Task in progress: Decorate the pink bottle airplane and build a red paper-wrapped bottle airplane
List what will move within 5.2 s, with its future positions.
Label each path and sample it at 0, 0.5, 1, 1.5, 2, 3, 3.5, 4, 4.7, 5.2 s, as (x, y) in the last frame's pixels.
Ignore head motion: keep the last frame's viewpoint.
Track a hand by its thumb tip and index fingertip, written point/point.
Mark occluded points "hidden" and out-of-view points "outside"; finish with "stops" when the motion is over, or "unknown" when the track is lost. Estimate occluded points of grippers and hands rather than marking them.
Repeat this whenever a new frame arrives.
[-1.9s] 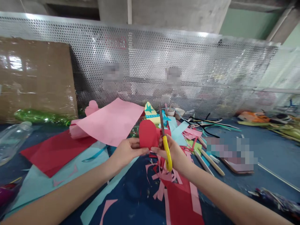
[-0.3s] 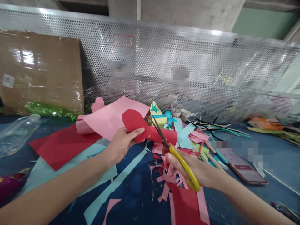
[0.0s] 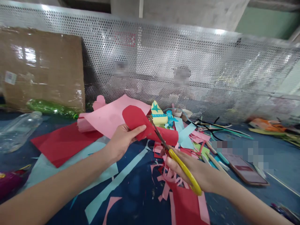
scissors with yellow and red handles: (172, 153) (171, 153) (171, 153) (171, 153) (171, 152) (171, 153) (177, 140) (179, 138) (169, 146) (169, 146)
rounded red paper cutout: (138, 122) (139, 124) (139, 124) (139, 124) (138, 123) (138, 124) (150, 135) (154, 144) (153, 136) (153, 138)
left hand: (147, 125)/(146, 124) (149, 127)/(149, 126) (149, 128)/(150, 126) (149, 128)/(150, 125) (149, 127)/(149, 125) (149, 126)/(149, 127) (160, 141)/(161, 138) (163, 145)/(165, 143) (162, 154)/(164, 149) (163, 156)/(165, 149)
right hand: (165, 162)/(160, 158) (165, 161)/(160, 158) (165, 160)/(159, 158) (167, 162)/(159, 157) (162, 153)/(167, 160) (159, 158)/(172, 161) (157, 151)/(170, 148) (163, 147)/(172, 142) (157, 155)/(165, 148) (157, 154)/(164, 147)

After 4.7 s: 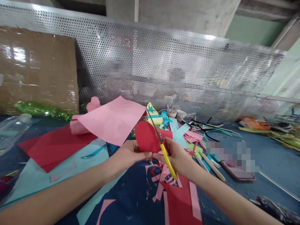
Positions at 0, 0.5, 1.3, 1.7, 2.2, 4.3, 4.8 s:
scissors with yellow and red handles: (162, 147) (162, 147) (169, 138) (166, 141) (176, 137) hidden (165, 154)
rounded red paper cutout: (147, 137) (147, 139) (153, 130) (151, 135) (152, 141) (136, 124) (142, 127)
left hand: (156, 154)/(157, 150) (156, 156)/(159, 150) (150, 145)/(148, 145) (147, 135)/(151, 138) (148, 145)/(150, 147) (133, 121)/(131, 120) (122, 114)/(137, 120)
right hand: (151, 156)/(159, 149) (150, 155)/(158, 148) (157, 146)/(164, 138) (155, 148)/(161, 143) (165, 132)/(169, 142) unknown

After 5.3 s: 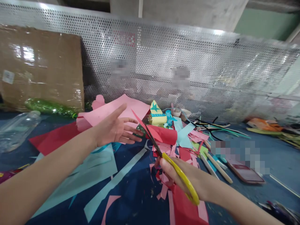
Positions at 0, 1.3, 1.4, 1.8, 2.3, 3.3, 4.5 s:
left hand: (129, 105)/(141, 123) (146, 128)/(147, 132) (146, 128)/(146, 132) (147, 130)/(145, 133) (146, 130)/(144, 133) (146, 130)/(143, 134) (142, 130)/(141, 133)

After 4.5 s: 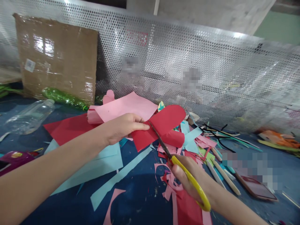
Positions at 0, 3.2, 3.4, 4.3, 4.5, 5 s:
scissors with yellow and red handles: (174, 161) (191, 141) (187, 155) (199, 155) stops
rounded red paper cutout: (155, 128) (155, 163) (177, 178) (180, 162) (178, 173) (177, 172)
rounded red paper cutout: hidden hidden (140, 175) (142, 166) (143, 167) (144, 164)
left hand: (153, 128)/(151, 131) (162, 149)/(163, 148) (152, 165)/(163, 168) (156, 163)/(159, 154) (157, 164)/(156, 160) (154, 158)/(159, 156)
right hand: (167, 163)/(176, 176) (190, 142)/(195, 148) (188, 148)/(190, 152) (179, 155)/(176, 155) (177, 167)/(173, 164) (181, 167)/(173, 163)

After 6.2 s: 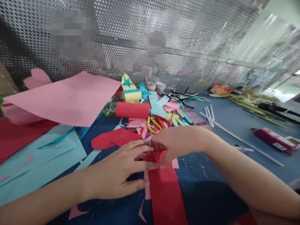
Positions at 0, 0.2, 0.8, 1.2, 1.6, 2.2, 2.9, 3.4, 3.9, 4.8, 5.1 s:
rectangular red paper strip: (165, 191) (157, 194) (142, 173) (140, 156) (138, 162) (149, 156) (162, 136) stops
wide light blue paper strip: (156, 106) (156, 106) (156, 106) (156, 106) (156, 106) (155, 102) (150, 144) (147, 144) (157, 144) (156, 146) (155, 141)
left hand: (147, 181)/(160, 168) (144, 173)/(153, 161) (141, 151)/(139, 155) (142, 142)/(141, 138) (140, 145)/(139, 138) (144, 143)/(150, 134) (154, 140)/(157, 148) (148, 143)/(148, 135) (151, 156)/(151, 136) (154, 177)/(163, 184) (152, 159)/(149, 153)
right hand: (162, 168)/(160, 156) (164, 162)/(164, 157) (156, 142)/(151, 140) (157, 133)/(160, 132) (160, 116)/(160, 117) (156, 101)/(157, 99) (165, 174)/(150, 152) (156, 169)/(152, 171) (162, 143)/(161, 147) (163, 153)/(166, 144) (169, 165)/(161, 166)

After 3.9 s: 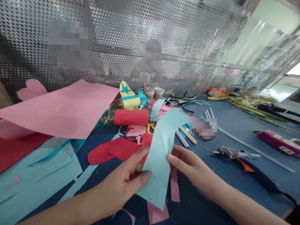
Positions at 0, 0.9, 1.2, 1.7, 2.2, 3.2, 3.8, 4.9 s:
wide light blue paper strip: (160, 156) (159, 159) (158, 153) (159, 174) (144, 172) (147, 158) (149, 156) (159, 171)
left hand: (154, 172)/(152, 146) (158, 196)/(168, 203) (155, 175)/(151, 167) (160, 171)/(160, 157) (155, 170)/(154, 159) (159, 174)/(160, 161) (156, 171)/(159, 164) (158, 181)/(150, 197)
right hand: (165, 155)/(164, 159) (166, 165)/(169, 155) (174, 181)/(166, 183) (166, 167)/(160, 167) (165, 200)/(164, 188) (157, 165)/(163, 172) (158, 163)/(165, 173) (169, 152)/(175, 161)

